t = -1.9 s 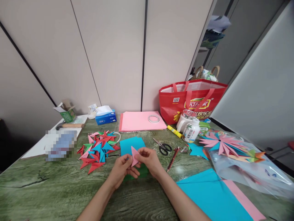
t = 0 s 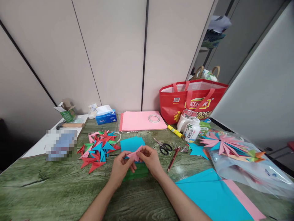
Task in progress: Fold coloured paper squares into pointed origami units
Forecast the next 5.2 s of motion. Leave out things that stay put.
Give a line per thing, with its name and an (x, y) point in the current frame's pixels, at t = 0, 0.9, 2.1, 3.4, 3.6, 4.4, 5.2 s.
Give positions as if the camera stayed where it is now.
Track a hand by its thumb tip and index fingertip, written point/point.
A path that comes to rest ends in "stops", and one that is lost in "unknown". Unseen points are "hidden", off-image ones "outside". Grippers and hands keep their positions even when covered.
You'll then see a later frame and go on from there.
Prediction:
left hand: (136, 156)/(134, 156) (130, 156)/(132, 155) (136, 159)/(135, 156) (130, 156)/(130, 158) (133, 157)/(133, 153) (135, 157)/(137, 154) (136, 158)/(137, 157)
right hand: (137, 152)/(137, 154) (133, 158)/(132, 152) (137, 153)/(137, 152) (133, 158)/(133, 157) (135, 156)/(134, 157) (136, 156)/(138, 151) (139, 152)/(138, 150)

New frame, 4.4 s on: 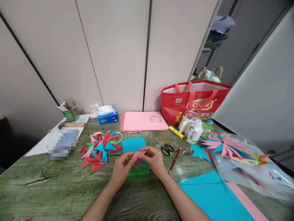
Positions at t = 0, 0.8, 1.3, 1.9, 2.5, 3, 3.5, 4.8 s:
pink folded paper unit: (138, 157) (137, 156) (137, 157) (140, 157) (140, 155) (108, 138) (106, 132) (106, 132)
blue paper square: (134, 146) (134, 146) (134, 146) (134, 146) (134, 146) (134, 149) (132, 153) (133, 156)
left hand: (137, 157)/(139, 155) (138, 158)/(139, 157) (138, 159)/(140, 158) (142, 163)/(143, 163) (140, 160)/(140, 167) (113, 141)/(115, 144) (120, 150)/(122, 151) (132, 156)/(130, 154)
right hand: (138, 156)/(140, 151) (141, 152)/(141, 150) (141, 154)/(142, 155) (143, 151)/(145, 157) (136, 155)/(138, 159) (135, 160)/(133, 149) (137, 156)/(135, 158) (137, 160)/(138, 153)

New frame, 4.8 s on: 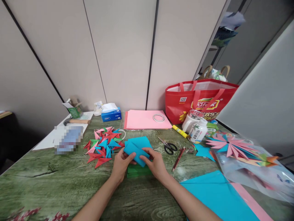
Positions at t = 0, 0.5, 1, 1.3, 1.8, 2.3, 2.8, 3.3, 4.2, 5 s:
blue paper square: (136, 153) (138, 154) (138, 153) (137, 153) (137, 154) (137, 153) (137, 154) (137, 153) (138, 155) (142, 161)
left hand: (136, 153)/(134, 151) (134, 152)/(132, 147) (133, 151)/(132, 148) (133, 151)/(131, 148) (133, 151)/(130, 148) (133, 151)/(130, 148) (133, 151)/(130, 148) (133, 152)/(130, 148) (139, 157)/(137, 159) (142, 160)/(140, 165)
right hand: (141, 157)/(141, 151) (141, 159)/(141, 153) (142, 158)/(141, 152) (142, 157)/(141, 152) (142, 157)/(141, 152) (142, 157)/(141, 152) (142, 157)/(141, 153) (142, 157)/(142, 156) stops

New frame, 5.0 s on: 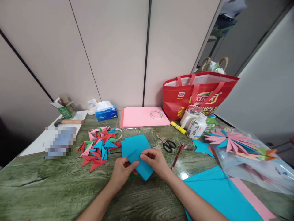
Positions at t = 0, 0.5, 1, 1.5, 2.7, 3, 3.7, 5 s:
blue paper square: (140, 164) (141, 163) (141, 164) (142, 163) (139, 156) (139, 155) (138, 153) (138, 156)
left hand: (139, 162)/(138, 167) (135, 157)/(135, 161) (134, 156)/(135, 161) (141, 161)/(137, 171) (140, 161)/(137, 166) (141, 163)/(135, 167) (137, 159)/(136, 167) (136, 157)/(134, 159)

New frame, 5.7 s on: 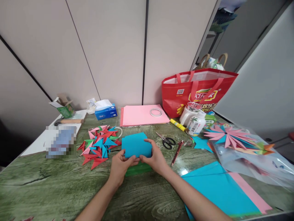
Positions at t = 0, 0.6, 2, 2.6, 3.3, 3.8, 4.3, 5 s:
blue paper square: (138, 149) (131, 147) (138, 151) (136, 152) (135, 152) (138, 147) (136, 151) (136, 153)
left hand: (138, 156)/(133, 151) (130, 150)/(125, 149) (132, 152)/(129, 149) (135, 154)/(128, 148) (127, 152)/(129, 145) (134, 158)/(135, 147) (136, 155)/(132, 145) (135, 155)/(131, 144)
right hand: (141, 156)/(145, 141) (145, 148)/(150, 141) (144, 148)/(140, 150) (139, 159)/(141, 151) (147, 149)/(140, 150) (143, 148)/(146, 153) (139, 153)/(144, 148) (140, 154)/(142, 150)

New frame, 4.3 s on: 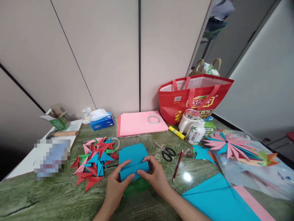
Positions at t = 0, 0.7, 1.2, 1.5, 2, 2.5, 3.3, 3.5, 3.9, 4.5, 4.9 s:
blue paper square: (135, 169) (135, 171) (136, 176) (137, 176) (136, 175) (136, 175) (136, 176) (136, 175) (136, 175) (136, 175) (137, 178)
left hand: (134, 174)/(130, 162) (134, 174)/(130, 160) (134, 175)/(133, 171) (132, 173)/(134, 168) (133, 173)/(134, 168) (132, 172)/(134, 167) (132, 172)/(135, 167) (132, 172)/(135, 167) (131, 172)/(134, 167) (132, 172)/(134, 167) (134, 174)/(135, 173)
right hand: (138, 171)/(143, 165) (139, 172)/(141, 167) (139, 173)/(138, 169) (140, 172)/(139, 168) (140, 172)/(139, 169) (140, 171)/(140, 169) (140, 171)/(140, 169) (140, 171)/(140, 169) (140, 171)/(142, 166) (140, 171)/(141, 168) (139, 173)/(139, 174)

